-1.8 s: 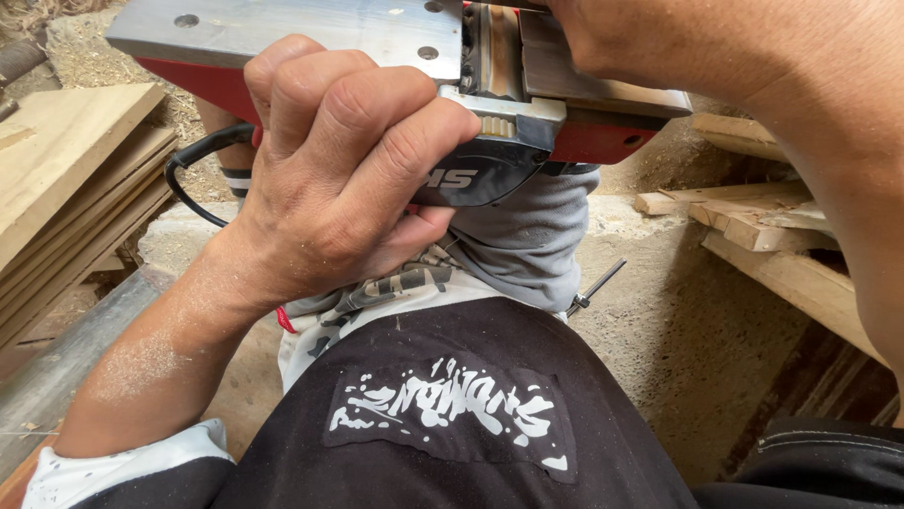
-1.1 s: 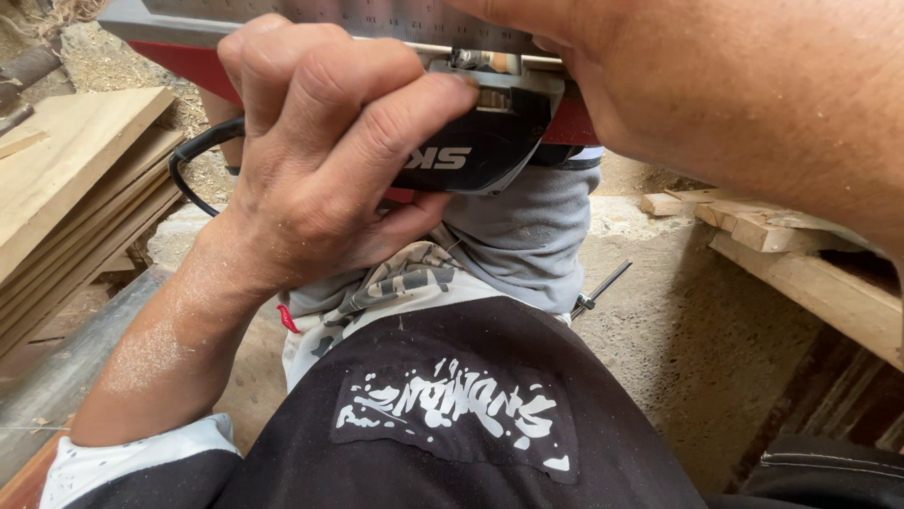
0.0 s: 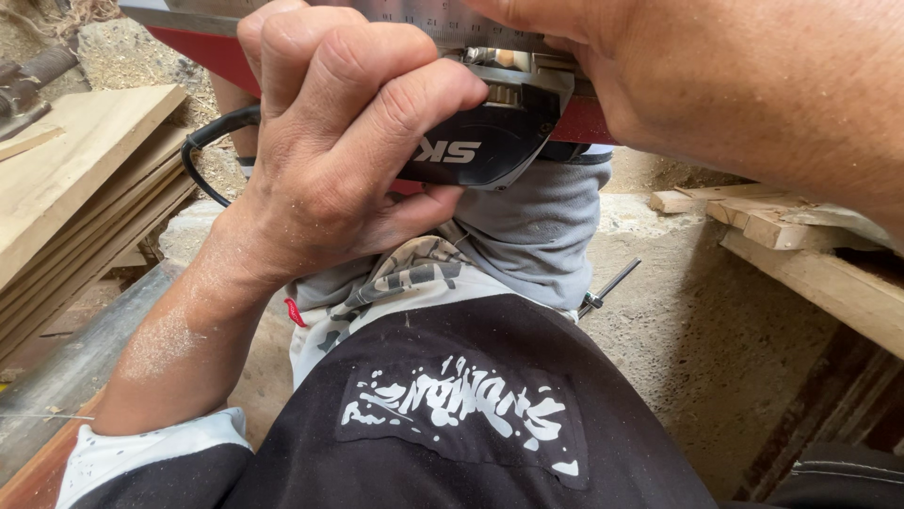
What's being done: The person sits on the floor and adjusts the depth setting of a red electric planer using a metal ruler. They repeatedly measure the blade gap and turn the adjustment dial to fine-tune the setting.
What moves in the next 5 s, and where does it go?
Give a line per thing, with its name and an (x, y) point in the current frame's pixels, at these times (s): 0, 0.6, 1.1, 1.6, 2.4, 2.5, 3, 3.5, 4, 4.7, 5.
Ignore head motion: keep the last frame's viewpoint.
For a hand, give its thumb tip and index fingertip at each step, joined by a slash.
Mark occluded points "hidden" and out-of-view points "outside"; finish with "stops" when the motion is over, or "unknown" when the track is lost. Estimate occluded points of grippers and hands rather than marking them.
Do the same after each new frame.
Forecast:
red electric planer: (395, 71) (392, 62) (350, 56) (354, 83) (328, 38) (334, 37) outside outside (323, 11) (357, 30) (360, 32)
metal try square ruler: (431, 17) (421, 7) (670, 151) (682, 166) (701, 191) (794, 118) outside outside outside outside outside
left hand: (416, 173)/(454, 101) (427, 181)/(470, 99) (433, 226)/(479, 179) (484, 270)/(522, 206) (484, 216)/(513, 151) (482, 211)/(514, 148) (464, 177)/(487, 123) (439, 159)/(431, 85) (438, 145)/(395, 31) (438, 142)/(453, 60) (422, 149)/(437, 72)
right hand: (524, 96)/(519, 37) (529, 36)/outside (633, 200)/(637, 201) (541, 307)/(538, 309) (653, 235)/(645, 241) (723, 181)/(712, 189) outside outside (563, 23)/outside outside (545, 23)/outside

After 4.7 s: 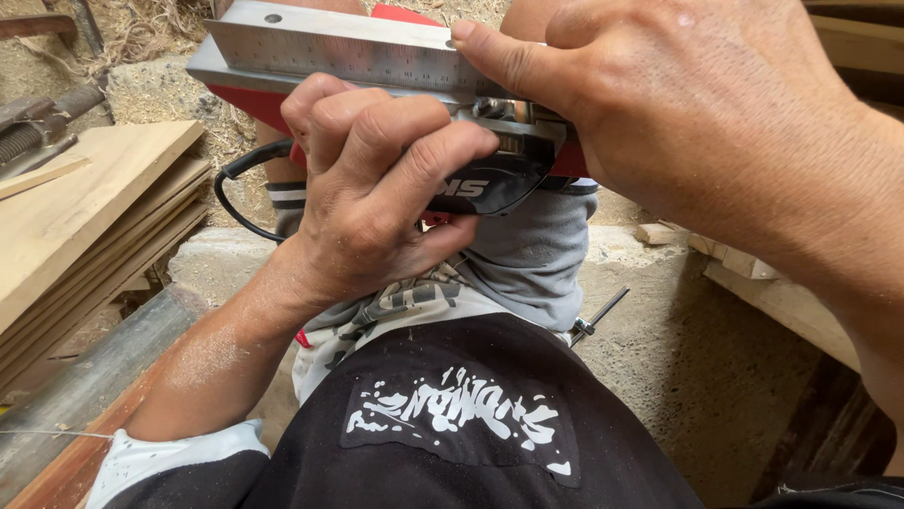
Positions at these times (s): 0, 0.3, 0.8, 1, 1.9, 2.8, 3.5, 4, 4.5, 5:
red electric planer: (403, 110) (404, 111) (404, 104) (403, 100) (402, 108) (399, 105) (400, 115) (407, 100) (380, 106) (371, 91)
metal try square ruler: (431, 65) (426, 70) (426, 59) (426, 59) (427, 72) (424, 78) (424, 83) outside outside outside
left hand: (462, 197)/(484, 140) (447, 202)/(468, 147) (440, 195)/(465, 137) (437, 194)/(467, 136) (439, 197)/(463, 144) (446, 209)/(466, 149) (442, 215)/(472, 156) (475, 218)/(504, 183) (500, 257)/(514, 216) (481, 230)/(503, 197)
right hand: (557, 94)/(472, 32) (557, 112)/(481, 54) (551, 92)/(501, 50) (543, 107)/(494, 59) (562, 127)/(487, 59) (563, 95)/(482, 52) (587, 108)/(478, 55) outside outside outside

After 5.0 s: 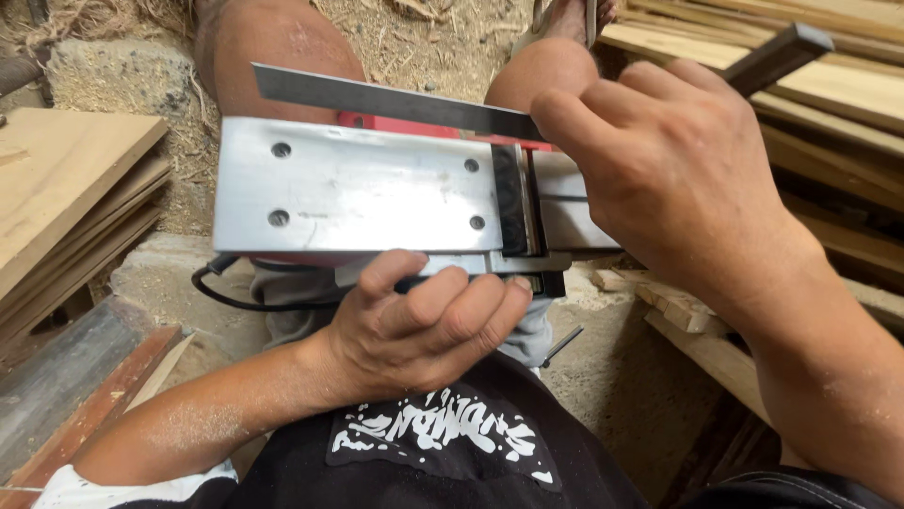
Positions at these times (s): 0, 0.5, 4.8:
red electric planer: (421, 195) (421, 200) (438, 233)
metal try square ruler: (473, 117) (455, 142) (618, 175)
left hand: (494, 308)/(514, 288) (478, 303)/(506, 286) (482, 331)/(506, 316)
right hand: (602, 125)/(573, 129) (553, 151)/(541, 150) (629, 166)/(631, 179)

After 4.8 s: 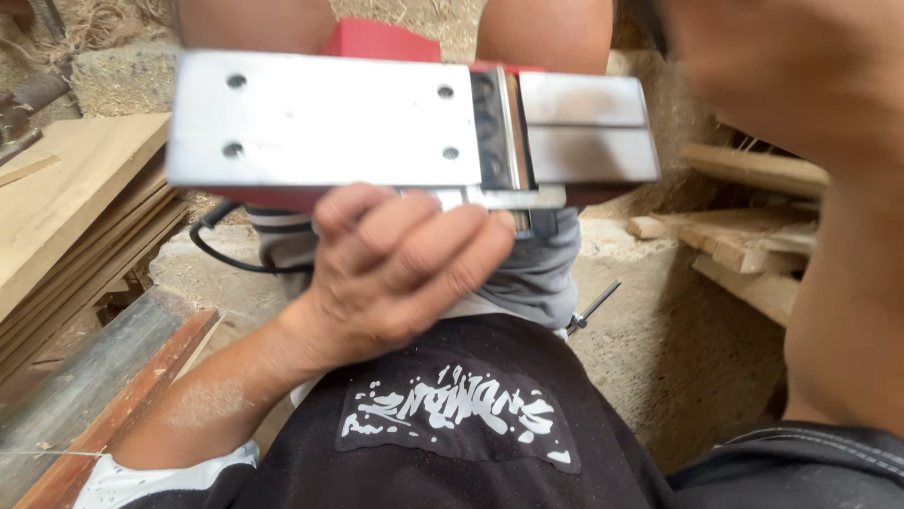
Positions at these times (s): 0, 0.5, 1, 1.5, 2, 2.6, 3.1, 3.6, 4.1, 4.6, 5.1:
red electric planer: (410, 124) (400, 170) (418, 200) (431, 207) (433, 213) (410, 181) (393, 154) (406, 183) stops
metal try square ruler: (647, 21) outside outside (763, 88) (735, 47) outside (785, 191) (760, 204) (750, 189) stops
left hand: (484, 250)/(508, 221) (515, 298)/(531, 256) (473, 307)/(519, 243) (492, 296)/(536, 245) (499, 296)/(543, 254) (479, 290)/(517, 223) (497, 295)/(524, 228) (514, 295)/(521, 225) (503, 307)/(522, 228) (512, 305)/(522, 229) (498, 294)/(520, 218)
right hand: (660, 0)/(665, 27) outside outside outside outside outside outside outside/(900, 150) outside/(897, 138) outside/(870, 137) outside/(872, 124)

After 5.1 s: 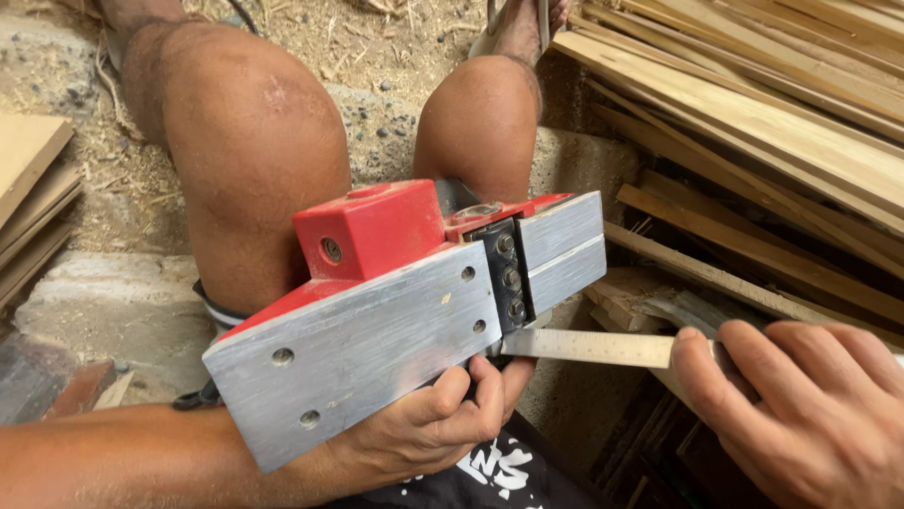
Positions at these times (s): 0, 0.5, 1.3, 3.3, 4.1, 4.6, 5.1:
red electric planer: (407, 311) (406, 303) (431, 280) (462, 305) (458, 308) (441, 349) (464, 364)
metal try square ruler: (624, 349) (678, 336) (792, 317) hidden hidden (771, 280) (709, 320)
left hand: (475, 402)/(495, 350) (490, 398)/(522, 353) (465, 375)/(507, 360) (438, 346)/(494, 354) (443, 356)/(506, 358) (506, 422)/(536, 412) (532, 423)/(572, 411)
right hand: (704, 387)/(684, 339) (745, 352)/(757, 328) (849, 303)/(762, 305) unknown

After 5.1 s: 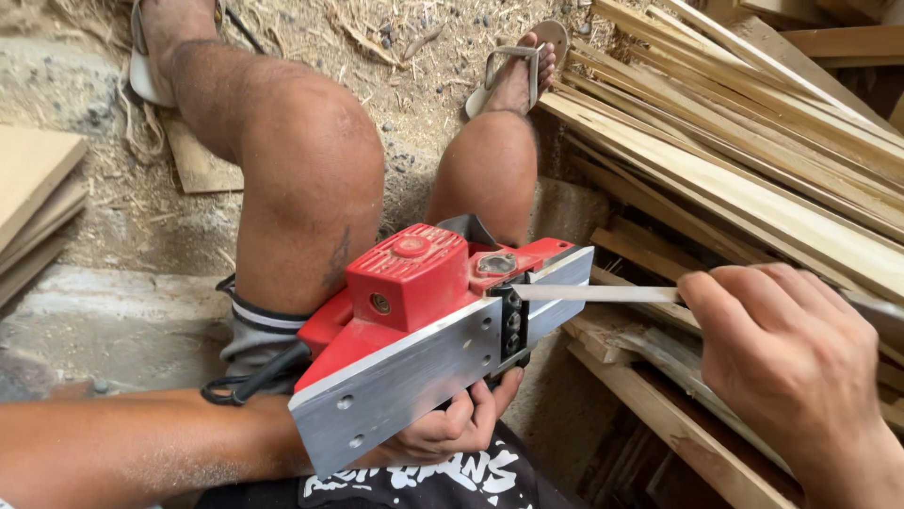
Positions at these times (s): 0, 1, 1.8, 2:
red electric planer: (435, 336) (434, 340) (416, 286) (424, 272)
metal try square ruler: (643, 294) (638, 309) (772, 305) (673, 281)
left hand: (495, 392)/(530, 376) (504, 400)/(533, 376) (484, 404)/(515, 366) (473, 385)/(510, 363)
right hand: (711, 293)/(697, 282) (702, 313)/(684, 294) (804, 281)/(762, 293) (690, 278)/(661, 281)

